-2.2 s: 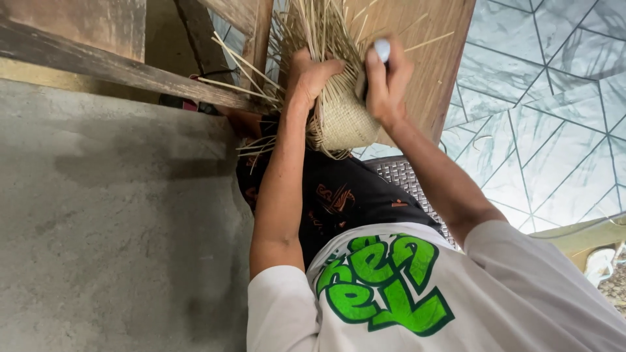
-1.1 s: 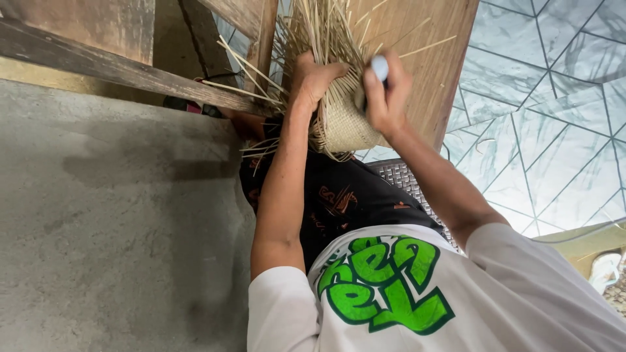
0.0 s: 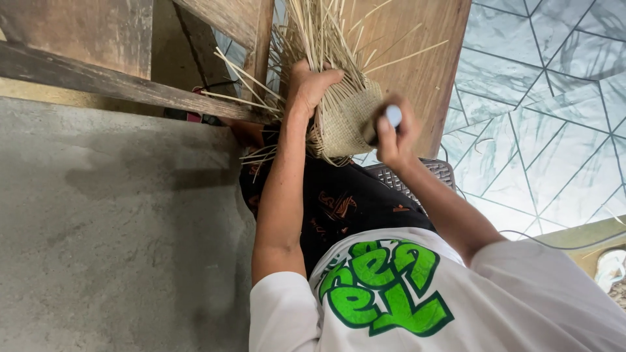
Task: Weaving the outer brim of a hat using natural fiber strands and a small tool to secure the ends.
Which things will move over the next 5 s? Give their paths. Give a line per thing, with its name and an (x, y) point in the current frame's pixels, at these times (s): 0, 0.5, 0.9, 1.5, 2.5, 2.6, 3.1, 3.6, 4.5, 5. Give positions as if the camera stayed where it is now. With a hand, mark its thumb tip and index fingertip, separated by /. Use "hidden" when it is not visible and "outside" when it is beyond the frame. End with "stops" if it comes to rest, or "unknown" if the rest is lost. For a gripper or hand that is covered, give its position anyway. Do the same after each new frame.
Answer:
small dark bottle with pale cap: (385, 124) (391, 97) (382, 75) (414, 108) (393, 138) (394, 137) (382, 131) (367, 99) (357, 125) (355, 146)
left hand: (345, 77)/(307, 63) (346, 77)/(315, 66) (341, 78)/(332, 72) (303, 68)/(291, 64) (356, 133)/(324, 120) (361, 128)/(325, 121) (358, 154)/(317, 122) (349, 157)/(311, 131) (344, 159)/(312, 134) (349, 139)/(317, 134)
right hand: (381, 113)/(378, 116) (390, 78)/(383, 86) (386, 48)/(384, 70) (410, 85)/(398, 90) (378, 115)/(379, 128) (379, 111)/(381, 124) (373, 125)/(368, 121) (361, 86)/(355, 95) (347, 126)/(343, 121) (345, 147)/(341, 138)

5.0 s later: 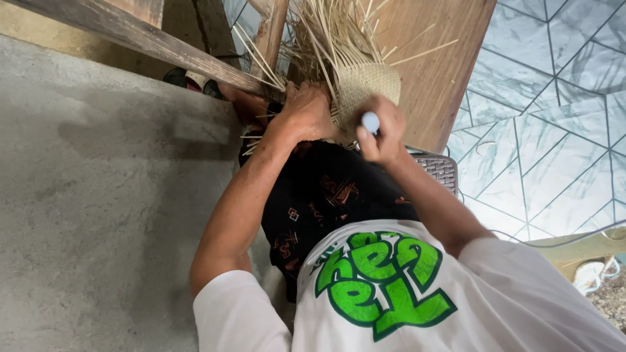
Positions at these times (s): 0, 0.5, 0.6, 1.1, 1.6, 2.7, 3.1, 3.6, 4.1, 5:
small dark bottle with pale cap: (369, 127) (367, 140) (353, 111) (347, 118) (341, 103) (358, 69) (358, 80) (360, 101) (352, 105) (389, 120)
left hand: (361, 120)/(327, 113) (354, 135)/(328, 107) (353, 133)/(328, 105) (343, 136)/(325, 98) (346, 143)/(328, 105) (357, 145)/(324, 102) (354, 145)/(320, 108) (348, 140)/(334, 89) (347, 135)/(334, 110) (358, 142)/(323, 95)
right hand: (359, 127)/(354, 117) (351, 142)/(352, 127) (342, 117)/(339, 105) (333, 128)/(332, 111) (329, 111)/(325, 98) (359, 65)/(348, 69) (347, 77)/(345, 80) (354, 97)/(349, 99) (344, 103)/(342, 102) (381, 105)/(372, 105)

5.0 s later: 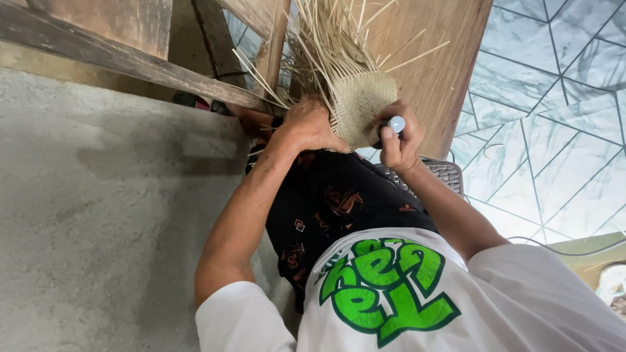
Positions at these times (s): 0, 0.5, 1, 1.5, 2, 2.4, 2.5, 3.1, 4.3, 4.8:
small dark bottle with pale cap: (389, 131) (384, 117) (373, 103) (365, 91) (368, 88) (347, 81) (362, 92) (377, 96) (369, 142) (388, 129)
left hand: (361, 153)/(325, 108) (351, 153)/(333, 102) (350, 154)/(331, 104) (352, 151)/(329, 103) (362, 150)/(325, 107) (359, 147)/(332, 115) (357, 147)/(327, 113) (350, 150)/(330, 92) (362, 140)/(327, 118) (361, 148)/(330, 102)
right hand: (380, 117)/(372, 117) (379, 105)/(376, 110) (371, 91)/(365, 99) (360, 81)/(354, 91) (361, 90)/(351, 91) (340, 89)/(335, 85) (356, 91)/(347, 89) (376, 81)/(371, 92) (354, 145)/(354, 132) (380, 122)/(375, 115)

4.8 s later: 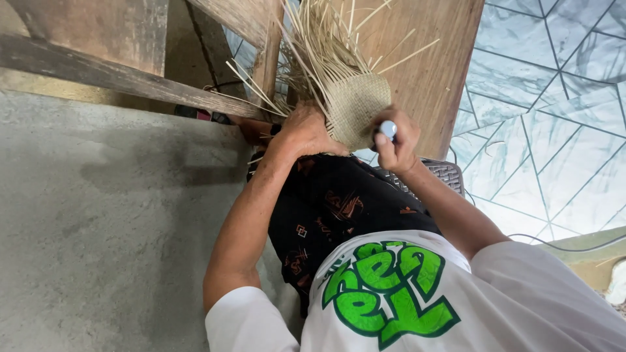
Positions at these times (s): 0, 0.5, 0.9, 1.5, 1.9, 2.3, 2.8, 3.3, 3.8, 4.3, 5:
small dark bottle with pale cap: (382, 135) (382, 130) (350, 68) (368, 81) (358, 68) (375, 101) (388, 112) (390, 112) (394, 93) (384, 73) (387, 86)
left hand: (357, 154)/(325, 110) (348, 158)/(327, 103) (346, 155)/(330, 95) (349, 155)/(327, 97) (347, 155)/(329, 92) (347, 154)/(330, 96) (348, 155)/(326, 94) (356, 155)/(321, 108) (350, 154)/(325, 92) stops
right hand: (374, 129)/(369, 122) (379, 119)/(373, 122) (358, 44)/(346, 61) (369, 62)/(365, 78) (360, 49)/(354, 65) (374, 90)/(371, 100) (390, 97)/(379, 104) (386, 92)/(374, 101) (399, 69)/(385, 83) (391, 43)/(378, 63) (394, 56)/(380, 78)

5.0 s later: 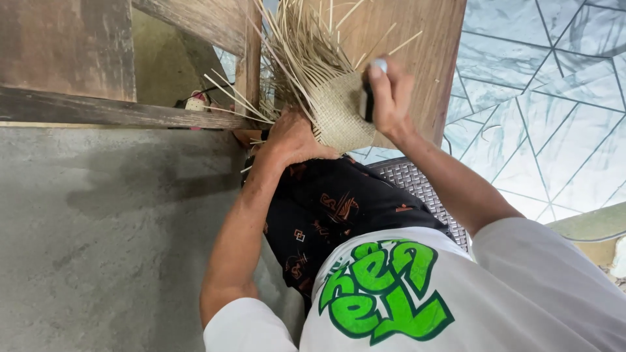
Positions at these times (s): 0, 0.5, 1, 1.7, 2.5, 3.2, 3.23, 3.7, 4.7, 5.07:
small dark bottle with pale cap: (373, 91) (373, 96) (375, 107) (355, 94) (334, 59) (363, 123) (362, 129) (352, 124) (340, 122) (320, 92)
left hand: (338, 158)/(313, 96) (339, 159)/(313, 95) (350, 155)/(314, 111) (339, 160)/(320, 104) (347, 161)/(311, 123) (337, 159)/(318, 103) (337, 159)/(318, 104) (337, 159)/(320, 103) (347, 150)/(305, 129) (336, 159)/(319, 103)
right hand: (377, 60)/(366, 82) (375, 66)/(364, 84) (368, 85)/(361, 98) (356, 66)/(349, 83) (336, 32)/(326, 51) (363, 106)/(354, 113) (362, 112)/(353, 117) (351, 111)/(341, 116) (335, 122)/(324, 117) (318, 84)/(309, 83)

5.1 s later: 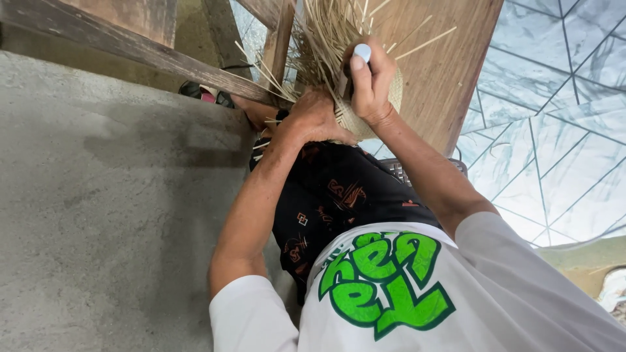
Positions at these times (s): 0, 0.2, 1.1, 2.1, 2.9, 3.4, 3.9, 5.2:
small dark bottle with pale cap: (356, 68) (373, 132) (381, 92) (364, 51) (399, 97) (408, 85) (406, 74) (356, 42)
left hand: (355, 145)/(344, 88) (358, 143)/(335, 102) (373, 139)/(337, 106) (357, 145)/(341, 79) (366, 143)/(336, 95) (358, 144)/(337, 81) stops
right hand: (357, 58)/(346, 59) (366, 137)/(358, 124) (378, 91)/(361, 92) (377, 29)/(362, 46) (402, 75)/(390, 84) (418, 56)/(404, 72) (417, 39)/(402, 62) (359, 25)/(352, 40)

